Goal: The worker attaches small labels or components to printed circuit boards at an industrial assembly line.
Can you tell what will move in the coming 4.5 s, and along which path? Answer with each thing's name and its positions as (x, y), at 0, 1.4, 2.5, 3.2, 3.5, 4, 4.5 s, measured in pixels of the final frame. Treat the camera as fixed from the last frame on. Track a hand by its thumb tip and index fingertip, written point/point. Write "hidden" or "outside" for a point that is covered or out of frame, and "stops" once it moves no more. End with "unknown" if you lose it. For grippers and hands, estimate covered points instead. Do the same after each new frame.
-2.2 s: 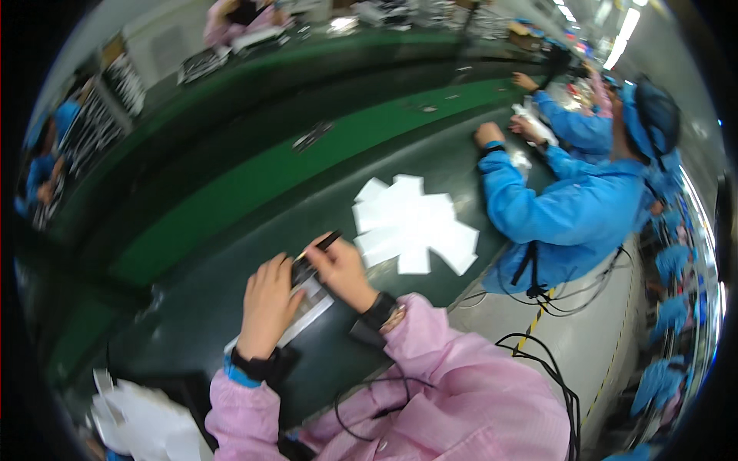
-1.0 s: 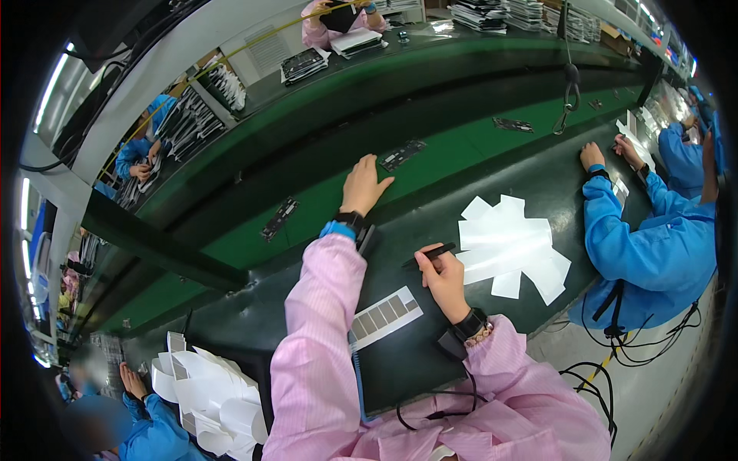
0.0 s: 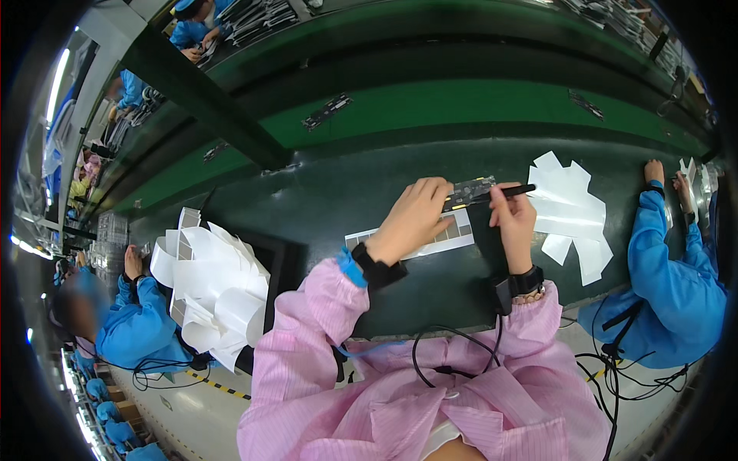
black tweezers: (507, 192) (499, 219) (495, 186) (479, 190) (479, 189) (498, 199) (495, 218)
left hand: (449, 219)/(450, 189) (460, 278)/(465, 247) (459, 265)/(461, 237) (452, 259)/(452, 226) (452, 259)/(451, 226) (457, 254)/(451, 223) (462, 275)/(463, 248)
right hand: (493, 190)/(493, 189) (483, 221)/(485, 218) (481, 185)/(481, 185) (465, 189)/(466, 190) (466, 189)/(466, 191) (482, 199)/(485, 197) (480, 218)/(482, 219)

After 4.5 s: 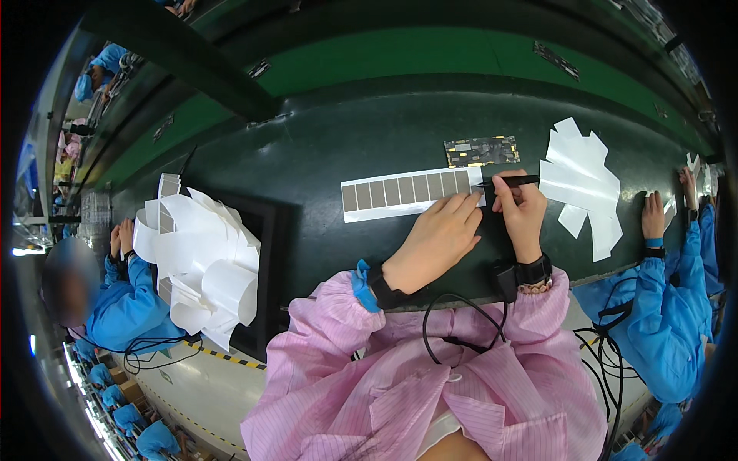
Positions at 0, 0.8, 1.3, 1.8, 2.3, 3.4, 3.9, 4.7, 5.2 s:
black tweezers: (511, 181) (498, 128) (484, 134) (490, 129) (523, 127) (507, 177) (509, 178) (533, 170) (535, 169)
dark printed circuit board: (482, 151) (482, 151) (482, 151) (482, 151) (484, 149) (284, 66) stops
dark printed circuit board: (557, 60) (557, 60) (557, 60) (557, 60) (557, 60) (557, 60) (557, 60) (557, 60) (489, 53)
left hand: (474, 240)/(477, 211) (472, 210)/(471, 180) (468, 211)/(466, 174) (468, 211)/(466, 174) (469, 175)/(469, 141) (475, 237)/(483, 211) (474, 240)/(484, 210) (464, 107)/(456, 95) (456, 59)/(445, 37)
right hand: (495, 179)/(496, 180) (491, 122)/(488, 128) (477, 127)/(476, 132) (475, 127)/(474, 132) (511, 122)/(508, 122) (494, 179)/(497, 175) (496, 181)/(497, 178) (523, 166)/(521, 166) (524, 162)/(521, 165)

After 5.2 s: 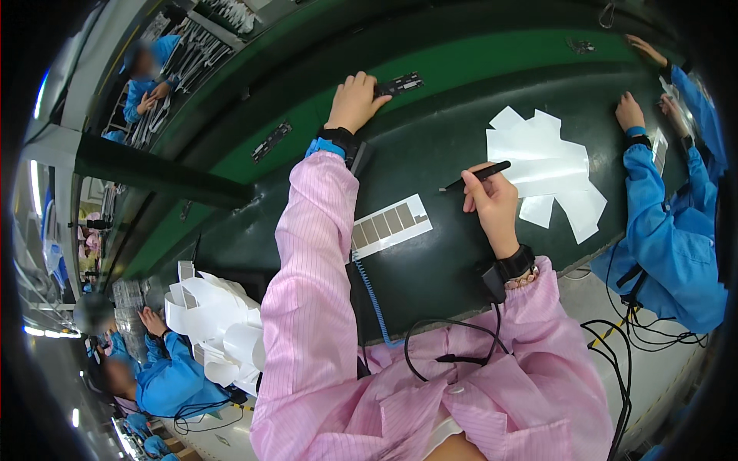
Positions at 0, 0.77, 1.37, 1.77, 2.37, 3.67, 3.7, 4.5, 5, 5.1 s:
black tweezers: (479, 175) (482, 174) (485, 173) (465, 167) (422, 149) (461, 204) (461, 204) (456, 184) (432, 165) (432, 166)
dark printed circuit board: (397, 85) (373, 91) (411, 174) (408, 184) (418, 181) stops
left hand: (387, 95)/(372, 79) (374, 104)/(354, 97) (401, 193)/(392, 164) (406, 230)/(394, 199) (416, 242)/(406, 211) (434, 269)/(428, 243) (435, 271)/(429, 246) (437, 266)/(431, 243) (418, 248)/(408, 224) (418, 248)/(408, 224)

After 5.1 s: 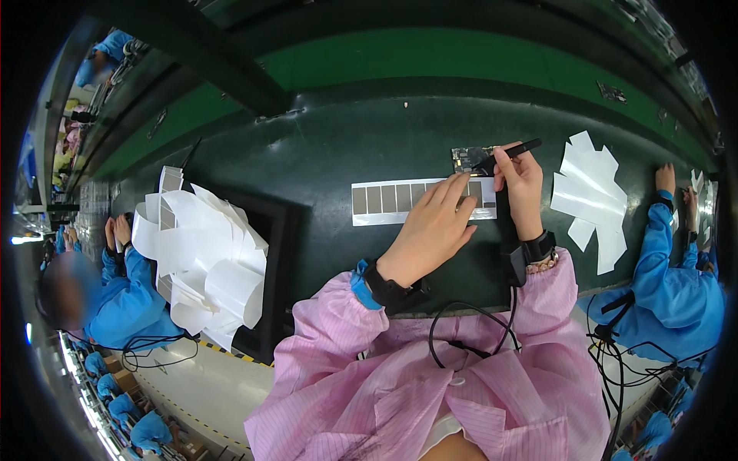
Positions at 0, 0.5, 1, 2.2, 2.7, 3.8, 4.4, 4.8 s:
black tweezers: (510, 152) (506, 154) (541, 154) (528, 191) (528, 196) (533, 194) (578, 181) (591, 185)
dark printed circuit board: (484, 160) (484, 160) (508, 157) (299, 46) stops
dark printed circuit board: (611, 92) (611, 92) (611, 92) (611, 92) (611, 92) (611, 92) (611, 92) (564, 75)
left hand: (470, 227)/(471, 200) (471, 226)/(472, 197) (481, 173)/(490, 148) (485, 252)/(492, 222) (486, 251)/(494, 219) unknown
right hand: (496, 152)/(495, 152) (492, 153)/(492, 153) (530, 148)/(528, 146) (512, 192)/(512, 186) (512, 195)/(514, 190) (517, 192)/(518, 192) (564, 175)/(562, 173) (585, 178)/(580, 176)

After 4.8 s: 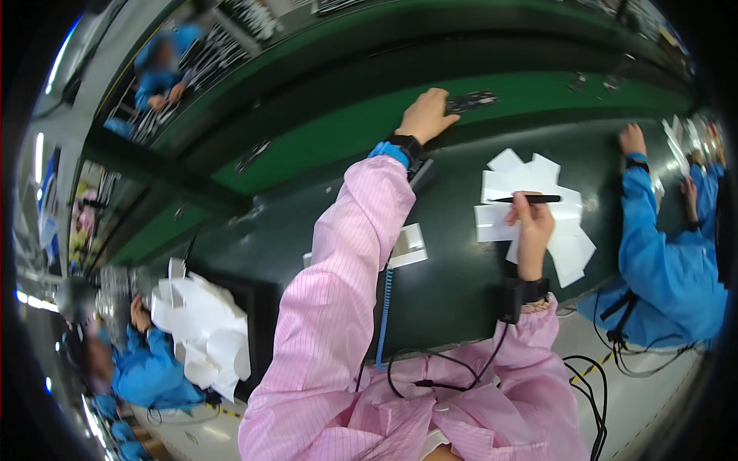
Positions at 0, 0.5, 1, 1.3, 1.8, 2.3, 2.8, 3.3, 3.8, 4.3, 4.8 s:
black tweezers: (528, 199) (532, 196) (495, 201) (424, 198) (425, 190) (423, 191) (421, 193) (458, 229) (454, 232) (451, 218) (431, 201)
dark printed circuit board: (469, 103) (446, 107) (415, 215) stops
left hand: (457, 117)/(445, 95) (434, 119)/(421, 100) (401, 250)/(395, 226) (408, 274)/(396, 241) (408, 269)/(396, 233) (407, 269)/(397, 234) (411, 261)/(398, 232) (429, 297)/(424, 267) (429, 297)/(426, 266) (428, 294)/(423, 264) (404, 273)/(397, 250)
right hand: (518, 195)/(514, 195) (520, 192)/(517, 192) (483, 199)/(481, 200) (417, 194)/(418, 194) (412, 189)/(415, 192) (411, 190)/(415, 192) (408, 196)/(412, 194) (443, 233)/(446, 231) (438, 235)/(441, 233) (432, 222)/(434, 221) (414, 205)/(417, 204)

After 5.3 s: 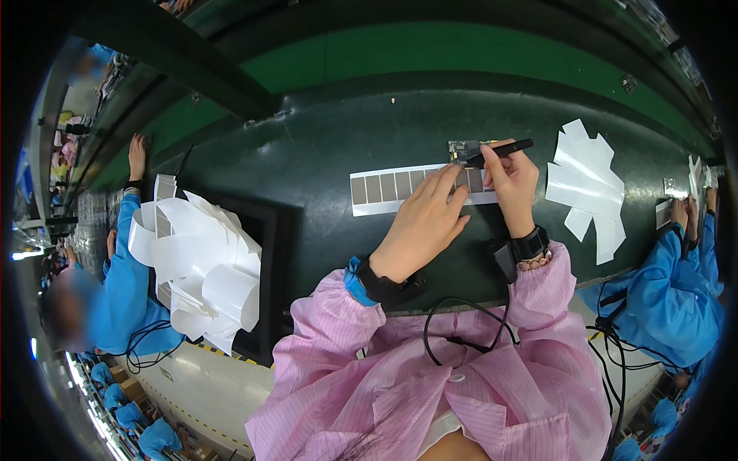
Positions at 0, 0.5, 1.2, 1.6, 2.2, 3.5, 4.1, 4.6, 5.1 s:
black tweezers: (500, 151) (500, 153) (512, 149) (544, 148) (520, 164) (527, 182) (537, 174) (514, 136) (512, 134)
dark printed circuit board: (480, 153) (480, 153) (480, 153) (493, 139) (365, 25) (365, 25) hidden hidden hidden
left hand: (463, 218)/(464, 189) (463, 219)/(464, 190) (461, 209)/(467, 175) (471, 156)/(483, 121) (472, 204)/(471, 182) (483, 239)/(488, 211) (480, 238)/(487, 208) (449, 212)/(454, 197) (448, 206)/(452, 196)
right hand: (482, 151)/(484, 150) (482, 152)/(485, 152) (493, 147)/(496, 146) (526, 141)/(526, 141) (502, 164)/(505, 161) (509, 182)/(511, 183) (527, 170)/(522, 172) (508, 127)/(506, 134) (509, 124)/(504, 132)

